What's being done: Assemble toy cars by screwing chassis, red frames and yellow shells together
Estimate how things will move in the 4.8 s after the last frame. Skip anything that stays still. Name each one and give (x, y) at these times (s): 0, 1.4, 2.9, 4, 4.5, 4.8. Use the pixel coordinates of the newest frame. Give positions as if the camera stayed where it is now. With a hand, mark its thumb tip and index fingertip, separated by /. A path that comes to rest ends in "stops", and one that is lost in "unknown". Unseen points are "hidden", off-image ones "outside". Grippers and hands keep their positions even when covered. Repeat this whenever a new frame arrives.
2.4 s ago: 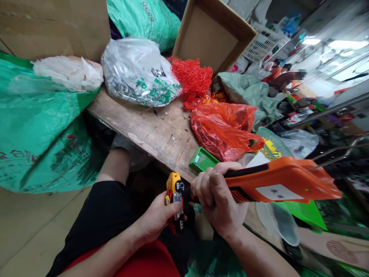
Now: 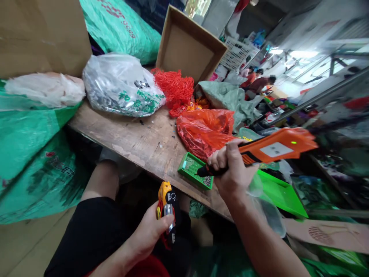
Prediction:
orange and black electric screwdriver: (257, 152) (223, 148) (259, 233) (242, 217) (237, 217) (233, 215)
right hand: (230, 139)/(232, 149) (208, 138)/(212, 143) (230, 217)/(227, 225) (206, 206)/(209, 217) (200, 205)/(205, 216) (198, 203)/(202, 214)

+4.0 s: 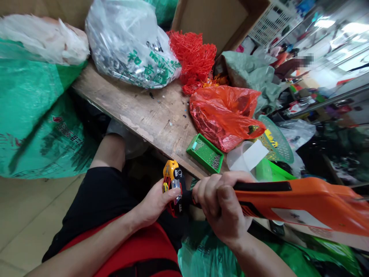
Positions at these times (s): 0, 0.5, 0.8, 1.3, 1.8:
orange and black electric screwdriver: (268, 200) (260, 200) (255, 198) (267, 182) (269, 98)
left hand: (180, 188)/(180, 186) (179, 189)/(179, 188) (179, 190)/(179, 188) (182, 192)/(182, 186) (179, 189)/(171, 179)
right hand: (222, 184)/(224, 196) (215, 183)/(218, 195) (213, 181)/(215, 192) (232, 169)/(230, 178) (235, 100)/(237, 95)

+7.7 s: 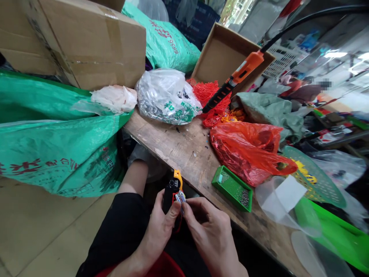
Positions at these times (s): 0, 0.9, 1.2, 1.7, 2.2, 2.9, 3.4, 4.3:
left hand: (178, 199)/(175, 190) (177, 198)/(175, 192) (178, 198)/(174, 192) (175, 197)/(174, 193) (175, 198)/(174, 194) (172, 199)/(173, 194) stops
right hand: (183, 205)/(180, 208) (181, 199)/(184, 210) (182, 200)/(184, 211) (180, 199)/(181, 209) (181, 197)/(183, 207) (180, 196)/(182, 207) stops

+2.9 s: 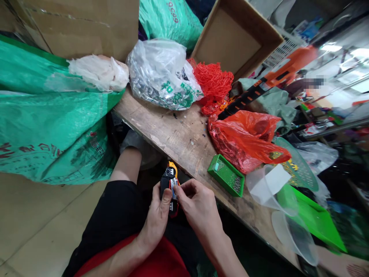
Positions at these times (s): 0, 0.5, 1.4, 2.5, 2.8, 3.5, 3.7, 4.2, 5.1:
yellow, red and black toy car: (171, 189) (169, 190) (170, 190) (170, 191) (170, 191) (169, 190) (168, 192) (171, 193) (177, 197)
small silver plastic car part: (174, 187) (172, 188) (174, 187) (175, 189) (175, 188) (173, 189) (172, 189) (175, 189) (180, 199)
left hand: (168, 187)/(169, 182) (164, 185)/(167, 182) (165, 186)/(167, 181) (165, 187)/(167, 183) (166, 187)/(168, 183) (165, 188)/(167, 183) (163, 188)/(165, 184) (167, 188)/(170, 183) (179, 200)/(176, 187)
right hand: (176, 184)/(178, 194) (174, 185)/(176, 195) (174, 185)/(177, 196) (177, 187)/(178, 196) (177, 187)/(178, 196) (175, 186)/(176, 195) (173, 187)/(175, 197) (174, 186)/(179, 199) (178, 196)/(181, 181)

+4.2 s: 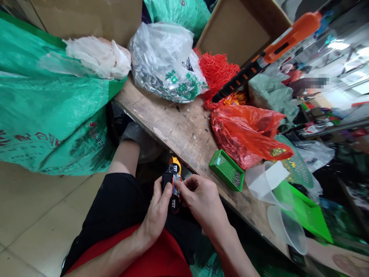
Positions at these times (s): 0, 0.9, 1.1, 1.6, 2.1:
yellow, red and black toy car: (172, 185) (178, 190) (183, 194) (181, 201) (179, 203)
small silver plastic car part: (177, 182) (182, 192) (186, 198) (184, 204) (182, 207)
left hand: (169, 181)/(171, 177) (181, 193)/(177, 180) (186, 200)/(182, 185) (187, 203)/(180, 190) (190, 205)/(181, 189)
right hand: (176, 179)/(180, 192) (180, 189)/(183, 174) (185, 194)/(185, 173) (185, 201)/(184, 176) (181, 202)/(178, 177)

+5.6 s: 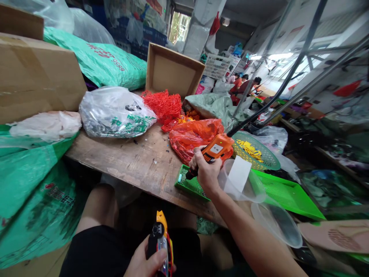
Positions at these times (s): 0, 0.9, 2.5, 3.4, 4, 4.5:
yellow, red and black toy car: hidden (163, 246) (177, 238) (174, 245) (172, 251) (171, 243)
orange and black electric screwdriver: (209, 156) (218, 156) hidden (210, 227) (203, 226) (220, 179)
small silver plastic car part: hidden (166, 248) (182, 238) (180, 246) (178, 251) (177, 243)
right hand: (196, 148)/(198, 152) (202, 146)/(206, 150) unknown

